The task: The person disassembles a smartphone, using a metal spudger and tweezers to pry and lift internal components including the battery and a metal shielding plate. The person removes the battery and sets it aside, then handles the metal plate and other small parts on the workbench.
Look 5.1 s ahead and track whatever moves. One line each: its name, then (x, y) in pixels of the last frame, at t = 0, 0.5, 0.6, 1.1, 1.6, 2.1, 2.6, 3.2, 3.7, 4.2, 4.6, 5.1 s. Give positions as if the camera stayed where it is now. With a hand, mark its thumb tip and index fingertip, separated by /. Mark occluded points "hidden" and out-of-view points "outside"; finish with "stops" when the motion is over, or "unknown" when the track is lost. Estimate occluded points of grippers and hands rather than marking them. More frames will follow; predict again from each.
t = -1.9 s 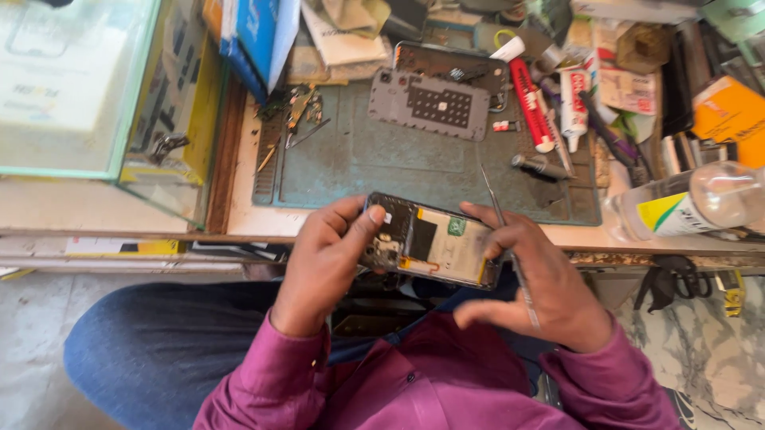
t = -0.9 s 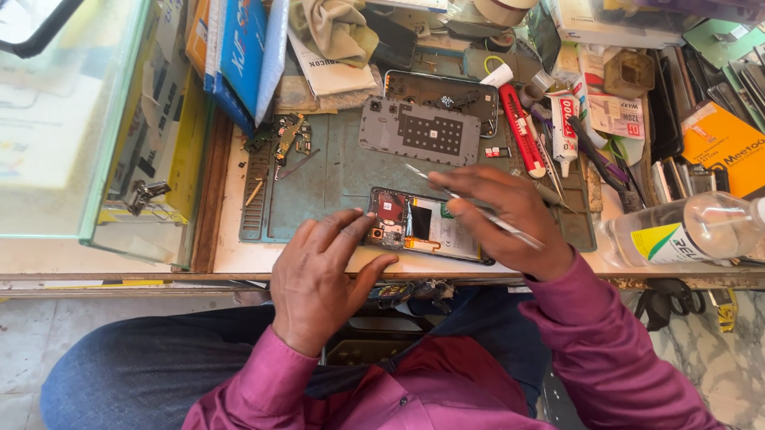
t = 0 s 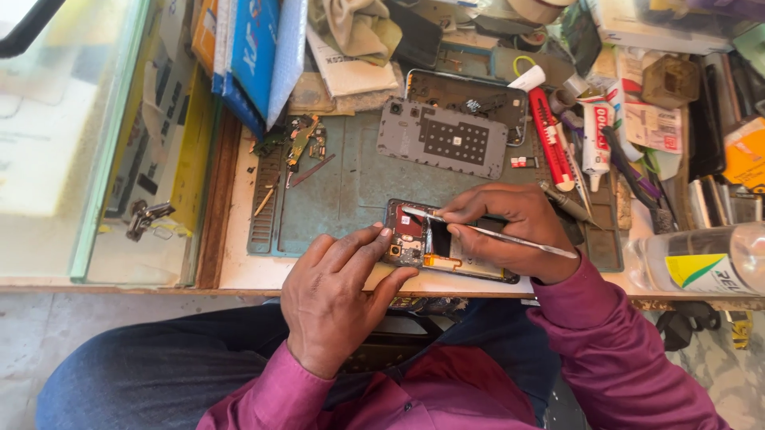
metal spudger: (490, 233) (476, 229) (477, 225) (476, 213) (478, 213) (479, 214) (469, 213) (468, 215) (473, 212) (464, 221) (468, 213) (473, 214)
left hand: (409, 272)/(386, 229) (410, 271)/(382, 231) (408, 271)/(383, 230) (408, 271)/(387, 232) (407, 271)/(383, 232) (405, 271)/(382, 231) (404, 271)/(381, 234) (403, 269)/(380, 232) (403, 272)/(379, 233) (397, 273)/(369, 235) (397, 273)/(368, 237) (398, 272)/(362, 233)
right hand: (454, 232)/(453, 221) (449, 233)/(446, 224) (448, 226)/(444, 218) (446, 218)/(442, 212) (447, 217)/(443, 213) (446, 216)/(443, 214) (436, 216)/(432, 213) (435, 221)/(433, 216) (441, 217)/(435, 214) (431, 231)/(430, 223) (435, 216)/(431, 210) (440, 223)/(430, 211)

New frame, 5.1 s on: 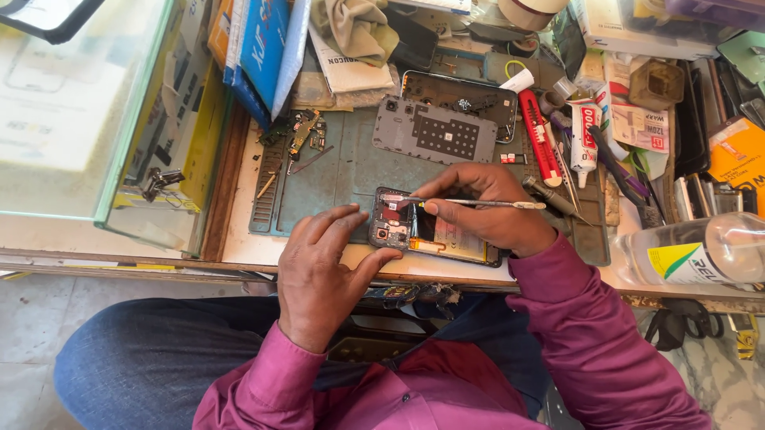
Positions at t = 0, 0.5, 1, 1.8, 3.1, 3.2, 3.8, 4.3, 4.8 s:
metal spudger: (465, 202) (454, 154) (434, 124) (424, 125) (408, 147) (420, 136) (405, 152) (412, 154) (471, 180)
right hand: (434, 209)/(426, 199) (422, 176)/(413, 169) (410, 150)/(411, 141) (401, 153)/(409, 141) (390, 192)/(395, 177) (391, 184)/(400, 168) (389, 195)/(393, 182) (395, 205)/(397, 189) (446, 219)/(451, 205)

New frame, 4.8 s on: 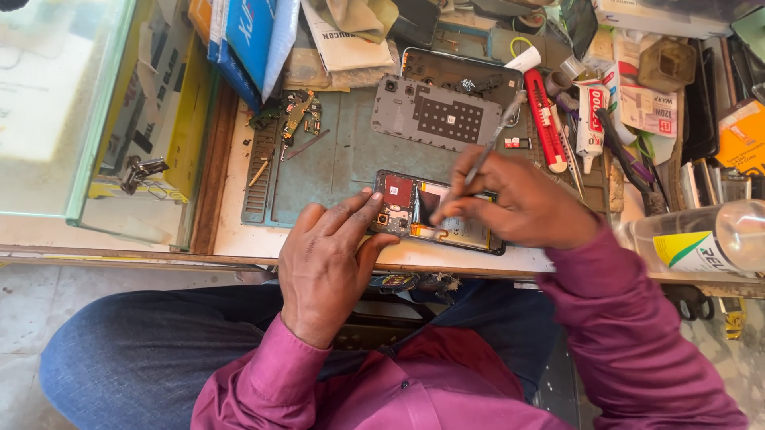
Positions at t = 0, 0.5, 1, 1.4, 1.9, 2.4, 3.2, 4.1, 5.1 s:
metal spudger: (478, 165) (511, 182) (452, 175) (497, 188) (494, 183) (523, 191) (566, 227) (521, 220) (496, 204)
right hand: (451, 206)/(456, 191) (488, 221)/(491, 207) (428, 213)/(432, 197) (456, 221)/(465, 212) (462, 216)/(465, 203) (491, 228)/(495, 218) (512, 241)/(530, 229) (473, 235)/(492, 223) (453, 224)/(465, 217)

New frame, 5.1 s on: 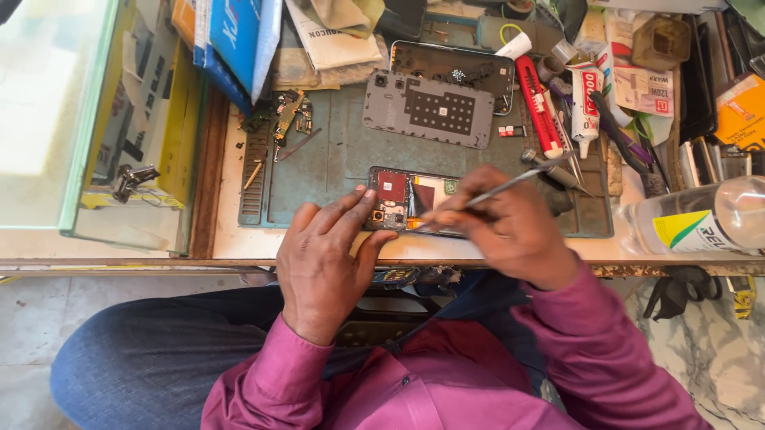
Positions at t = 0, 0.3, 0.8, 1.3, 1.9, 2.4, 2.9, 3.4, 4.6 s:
opened smartphone: (430, 203) (432, 202) (431, 205) (431, 205) (431, 205) (427, 213) (431, 212) (430, 226) (439, 228)
metal spudger: (490, 193) (466, 198) (556, 207) (538, 204) stops
purple toothbrush: (639, 153) (639, 153) (639, 153) (639, 153) (655, 104) (669, 60) (628, 141) (504, 287) (555, 307)
white and red glue tube: (586, 107) (586, 107) (586, 107) (586, 107) (600, 113) (610, 118) (617, 86) stops
left hand: (390, 232)/(370, 191) (389, 229)/(371, 188) (387, 235)/(370, 185) (400, 247)/(378, 179) (399, 247)/(356, 155) (384, 247)/(372, 165) (380, 246)/(374, 159) (378, 234)/(391, 183) (386, 236)/(401, 186)
right hand: (448, 216)/(459, 208) (438, 215)/(449, 205) (534, 206)/(541, 195) (557, 157)/(556, 146) (569, 90)/(579, 80) outside (601, 163)/(634, 150) (464, 286)/(449, 272) (511, 290)/(493, 268)

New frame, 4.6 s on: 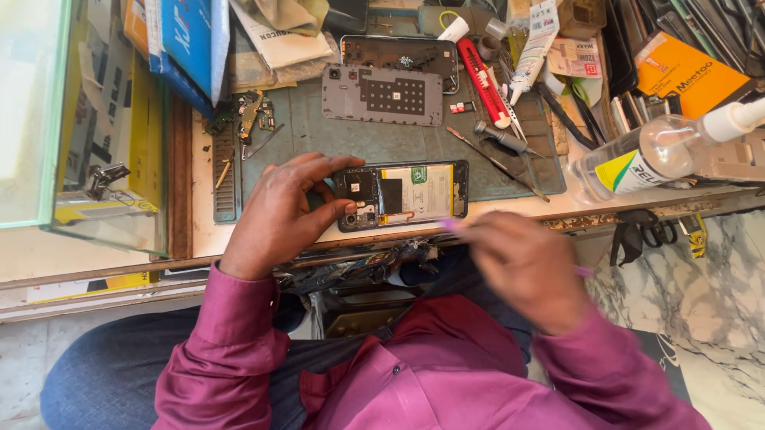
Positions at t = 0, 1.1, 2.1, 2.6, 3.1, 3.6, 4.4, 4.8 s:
opened smartphone: (402, 195) (398, 202) (394, 200) (396, 201) (394, 200) (394, 200) (373, 197) (398, 198)
purple toothbrush: (514, 247) (531, 200) (475, 170) (438, 161) (419, 161) (409, 162) (405, 212) (507, 57)
left hand: (353, 206)/(359, 158) (346, 212)/(353, 168) (345, 213)/(349, 150) (347, 215)/(329, 116) (347, 214)/(324, 111) (359, 217)/(339, 119) (352, 240)/(338, 129) (362, 235)/(352, 163)
right hand: (475, 243)/(455, 224) (505, 206)/(498, 192) (442, 180)/(438, 169) (400, 181)/(386, 173) (375, 180)/(349, 171) (369, 173)/(353, 159) (371, 221)/(356, 218) (502, 50)/(499, 31)

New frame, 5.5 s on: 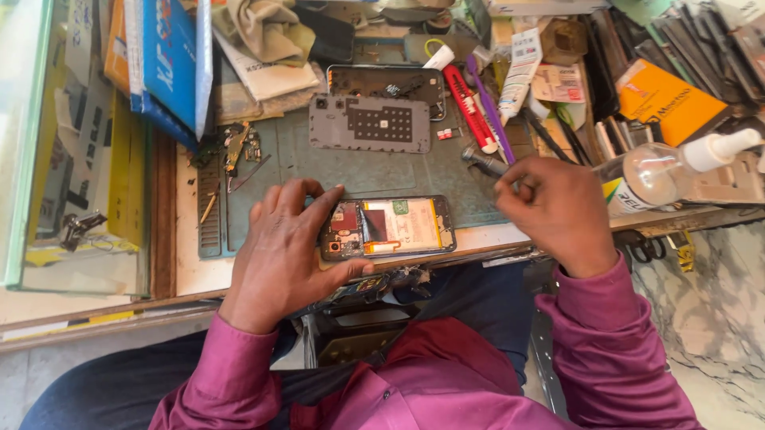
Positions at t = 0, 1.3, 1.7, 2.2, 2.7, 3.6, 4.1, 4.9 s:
metal spudger: (512, 185) (462, 205) (422, 190) (417, 189) (421, 192) (423, 202) (422, 200) (408, 213)
left hand: (368, 271)/(336, 188) (356, 272)/(332, 191) (365, 262)/(324, 207) (364, 263)/(325, 210) (364, 263)/(324, 215) (342, 236)/(319, 209) (326, 219)/(320, 197) (339, 288)/(320, 281)
right hand: (504, 189)/(515, 184) (425, 212)/(421, 198) (396, 213)/(395, 202) (395, 217)/(397, 206) (399, 217)/(402, 208) (393, 214)/(390, 205) (391, 210)/(385, 196) (379, 224)/(373, 214)

